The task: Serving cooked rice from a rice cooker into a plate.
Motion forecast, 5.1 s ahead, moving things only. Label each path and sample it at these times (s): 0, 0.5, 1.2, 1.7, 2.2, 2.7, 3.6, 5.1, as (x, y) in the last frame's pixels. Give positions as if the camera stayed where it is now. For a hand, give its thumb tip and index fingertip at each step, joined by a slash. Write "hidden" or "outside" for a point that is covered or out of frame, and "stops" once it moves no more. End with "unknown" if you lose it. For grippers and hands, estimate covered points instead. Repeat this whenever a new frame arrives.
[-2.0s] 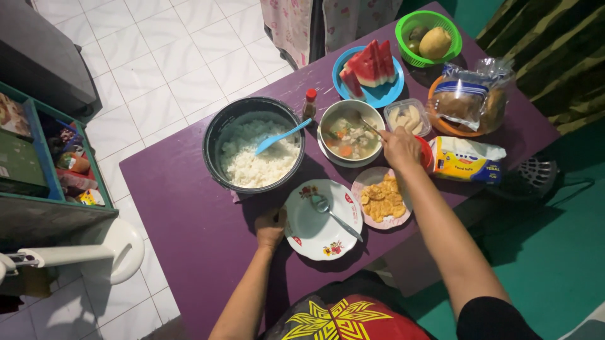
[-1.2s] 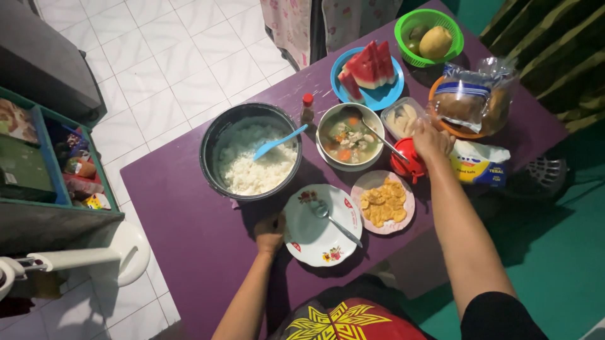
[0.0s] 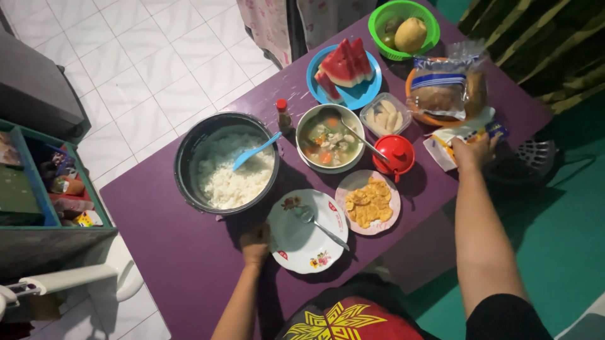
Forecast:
yellow and white tissue pack: (463, 139) (478, 136) (470, 136) (461, 147) (458, 154) (459, 162) stops
red lidded plastic cup: (393, 155) (393, 155) (393, 155) (393, 155) (393, 155) (390, 167) (381, 178) (381, 178)
right hand: (455, 137)/(486, 129) (430, 123)/(437, 119) (432, 144)/(454, 134) (431, 164)/(443, 151) (419, 167)/(430, 158) (416, 158)/(415, 152) (382, 126)/(378, 124) (386, 127)/(382, 123)

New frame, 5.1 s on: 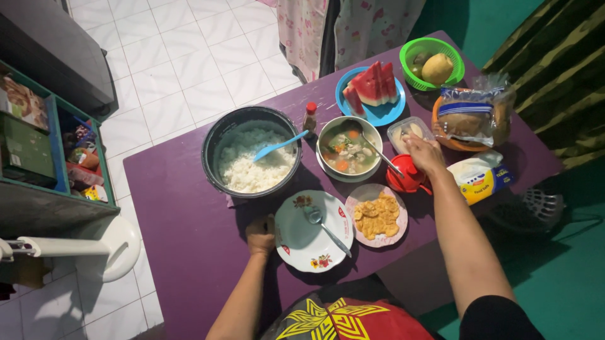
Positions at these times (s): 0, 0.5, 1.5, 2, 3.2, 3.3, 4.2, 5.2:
metal soup ladle: (376, 151) (376, 151) (377, 145) (366, 149) (371, 169) (372, 168) (375, 151) (374, 155)
left hand: (272, 214)/(272, 218) (272, 213)/(272, 218) (273, 214)/(272, 219) (272, 214)/(272, 218) (274, 214)/(274, 216) (274, 214)/(274, 215) (264, 214)/(261, 215) (261, 217)/(259, 218)
right hand: (408, 141)/(403, 138) (407, 141)/(403, 138) (393, 164)/(392, 156) (381, 172)/(381, 163) (387, 191)/(387, 184) (388, 192)/(387, 184) (379, 163)/(381, 157) (381, 173)/(381, 163)

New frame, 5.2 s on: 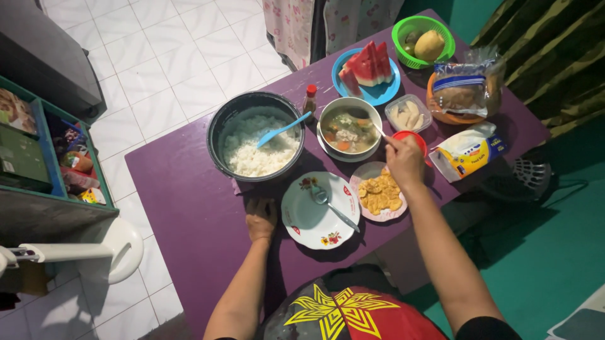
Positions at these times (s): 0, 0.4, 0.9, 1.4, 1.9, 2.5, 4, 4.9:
metal soup ladle: (378, 129) (376, 142) (356, 153) (359, 129) (362, 142) (360, 144) (365, 132) (378, 133)
right hand: (387, 146)/(386, 137) (392, 162)/(390, 155) (372, 169)/(370, 163) (372, 149)/(370, 140) (382, 162)/(379, 154) (370, 163)/(368, 156) (375, 153)/(374, 143) (391, 156)/(389, 146)

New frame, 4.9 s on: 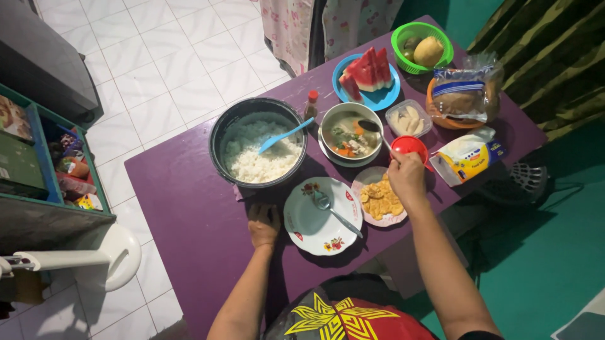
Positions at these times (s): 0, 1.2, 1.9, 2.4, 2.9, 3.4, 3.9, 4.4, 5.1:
metal soup ladle: (381, 137) (371, 136) (377, 128) (368, 132) (364, 135) (360, 143) (359, 139) (360, 145) (376, 131)
right hand: (394, 160)/(392, 151) (379, 149)/(379, 142) (389, 152)/(389, 140) (380, 152)/(380, 142) (379, 158)/(377, 147) (373, 165)/(371, 155) (379, 157)/(376, 149) (381, 161)/(377, 153) (388, 143)/(388, 138)

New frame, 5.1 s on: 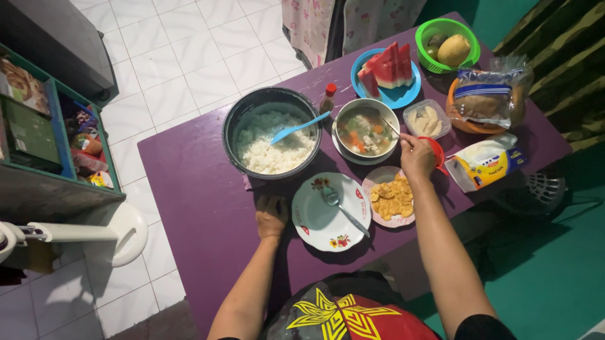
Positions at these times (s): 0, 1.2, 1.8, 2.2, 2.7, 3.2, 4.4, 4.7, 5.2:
blue plastic rice paddle: (299, 127) (299, 127) (299, 127) (290, 135) (283, 129) (292, 135) (284, 130) (275, 137) (269, 143)
left hand: (282, 199)/(280, 199) (282, 211)/(282, 203) (249, 203)/(247, 196) (252, 206)/(250, 199) (250, 204)/(248, 197) (250, 205)/(248, 197) (235, 171)/(227, 163) stops
right hand: (402, 140)/(402, 135) (331, 182)/(322, 182) (318, 146)/(322, 135) (306, 129)/(302, 123) (301, 118)/(299, 119) (303, 126)/(307, 130) (295, 127)/(292, 131) (282, 139)/(279, 137) (273, 144)/(274, 138)

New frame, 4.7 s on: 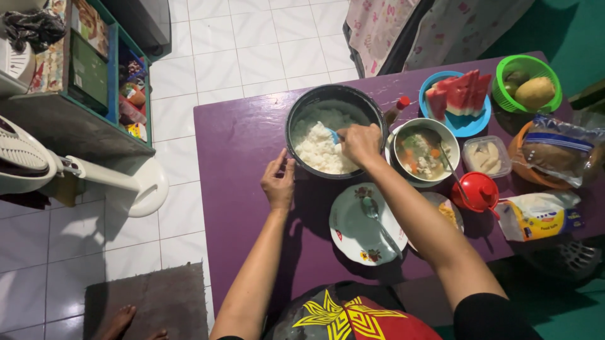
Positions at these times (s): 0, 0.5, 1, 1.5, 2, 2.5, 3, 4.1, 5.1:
blue plastic rice paddle: (336, 137) (330, 142) (350, 136) (362, 143) (374, 143) (414, 183) (395, 213) (384, 214) (344, 143)
left hand: (293, 160)/(285, 149) (290, 161)/(283, 150) (325, 191)/(320, 184) (333, 205)/(336, 194) (339, 208)/(339, 200) (338, 201)/(338, 194) (340, 199)/(337, 193) (337, 198)/(336, 193) (296, 155)/(292, 147)
right hand: (341, 140)/(338, 137) (333, 143)/(334, 137) (355, 139)/(357, 131) (368, 146)/(370, 138) (381, 147)/(382, 140) (420, 191)/(423, 181) (398, 219)/(400, 211) (397, 229)/(397, 219) (350, 142)/(352, 143)

